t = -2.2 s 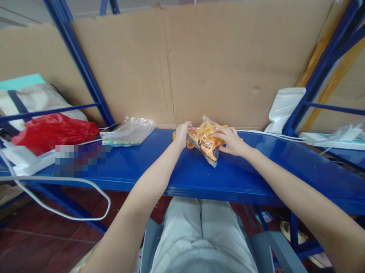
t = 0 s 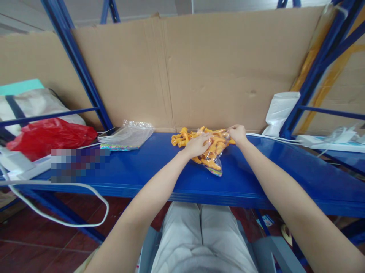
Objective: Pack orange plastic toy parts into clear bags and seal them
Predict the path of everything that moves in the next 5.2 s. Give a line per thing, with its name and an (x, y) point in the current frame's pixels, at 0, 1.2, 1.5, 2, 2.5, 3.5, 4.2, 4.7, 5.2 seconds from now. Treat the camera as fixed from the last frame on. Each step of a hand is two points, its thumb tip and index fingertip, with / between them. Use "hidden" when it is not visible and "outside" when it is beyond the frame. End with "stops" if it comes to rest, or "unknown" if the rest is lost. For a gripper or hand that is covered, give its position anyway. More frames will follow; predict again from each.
clear plastic bag with colorful header: (213, 153) (214, 154) (214, 157) (214, 157) (213, 153) (199, 139) (196, 138) (215, 132) (217, 132)
bunch of orange plastic toy parts: (212, 152) (213, 154) (213, 156) (213, 156) (212, 153) (200, 142) (197, 140) (213, 134) (215, 134)
left hand: (210, 142)/(215, 136) (211, 144)/(214, 139) (212, 146)/(216, 141) (214, 147)/(219, 142) (209, 142)/(211, 142) (190, 133)/(190, 129) unknown
right hand: (229, 130)/(226, 131) (224, 132)/(225, 131) (216, 134)/(216, 130) (222, 131)/(223, 131) (223, 125)/(223, 128) (201, 155)/(192, 134) (203, 139)/(205, 143) (224, 124)/(227, 127) (225, 127)/(228, 128)

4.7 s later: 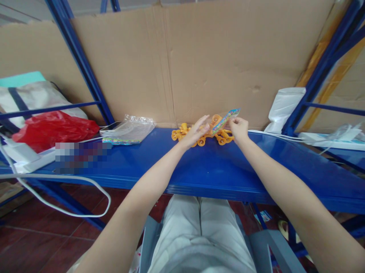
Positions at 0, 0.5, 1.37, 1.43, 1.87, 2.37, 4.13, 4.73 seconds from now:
clear plastic bag with colorful header: (217, 127) (218, 128) (209, 122) (209, 122) (213, 119) (218, 120) (220, 107) (220, 109)
bunch of orange plastic toy parts: (214, 129) (216, 129) (208, 128) (208, 128) (211, 125) (214, 127) (215, 121) (217, 122)
left hand: (212, 127)/(211, 117) (216, 140)/(218, 124) (193, 121)/(191, 127) (194, 120)/(190, 128) (197, 118)/(199, 121) unknown
right hand: (226, 119)/(229, 123) (227, 123)/(229, 124) (219, 115)/(222, 118) (219, 114)/(222, 117) (225, 108)/(225, 110) (223, 111)/(225, 112) (229, 93)/(228, 95) (234, 94)/(232, 98)

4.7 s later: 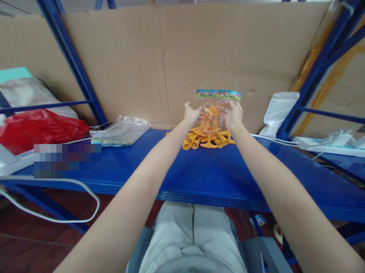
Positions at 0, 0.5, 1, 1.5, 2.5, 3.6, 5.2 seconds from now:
clear plastic bag with colorful header: (216, 111) (216, 108) (216, 104) (213, 87) (196, 109) (199, 134) (201, 131)
bunch of orange plastic toy parts: (212, 125) (211, 127) (209, 127) (207, 130) (204, 134) (202, 136) (202, 136)
left hand: (202, 106)/(192, 102) (199, 109)/(203, 108) (199, 103)/(203, 103) (200, 92)/(201, 94) (181, 107)/(183, 102) (185, 129)/(185, 112) (181, 118)/(180, 114)

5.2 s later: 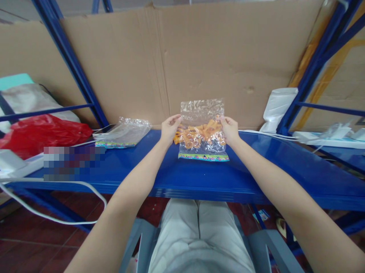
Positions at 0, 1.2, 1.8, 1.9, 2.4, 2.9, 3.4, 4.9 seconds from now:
clear plastic bag with colorful header: (202, 130) (202, 130) (202, 126) (202, 126) (201, 126) (192, 127) (203, 115) (203, 115)
left hand: (182, 117)/(181, 114) (185, 124)/(181, 107) (186, 124)/(184, 112) (186, 124)/(184, 111) (186, 126)/(181, 109) (176, 124)/(175, 110) (190, 124)/(180, 111) (184, 117)/(184, 127)

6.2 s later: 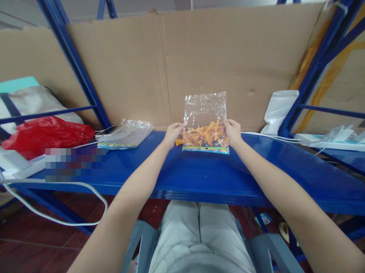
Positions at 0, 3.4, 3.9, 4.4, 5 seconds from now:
clear plastic bag with colorful header: (205, 123) hidden (128, 134) stops
right hand: (222, 115)/(221, 124) (216, 123)/(217, 127) (219, 122)/(218, 126) (205, 141)/(207, 139) (204, 144)/(205, 139)

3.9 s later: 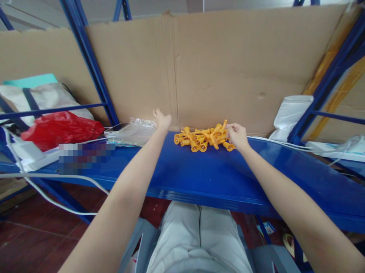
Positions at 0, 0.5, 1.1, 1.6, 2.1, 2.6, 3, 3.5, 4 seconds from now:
orange plastic toy horn part: hidden hidden hidden (224, 129) (210, 137) (210, 136) (208, 139) (206, 136) (204, 137)
left hand: (168, 118)/(161, 109) (204, 143)/(204, 140) (205, 145)/(202, 135) (209, 145)/(208, 132) (201, 140)/(202, 133) (200, 131)/(202, 133) (196, 127)/(197, 138) (193, 125)/(195, 137) (191, 124)/(193, 137)
right hand: (226, 125)/(225, 129) (211, 143)/(213, 141) (210, 146)/(211, 141) (226, 121)/(224, 127) (217, 137)/(215, 137) (214, 140)/(213, 142) (212, 144)/(212, 143) (216, 137)/(211, 134) (216, 129)/(210, 128)

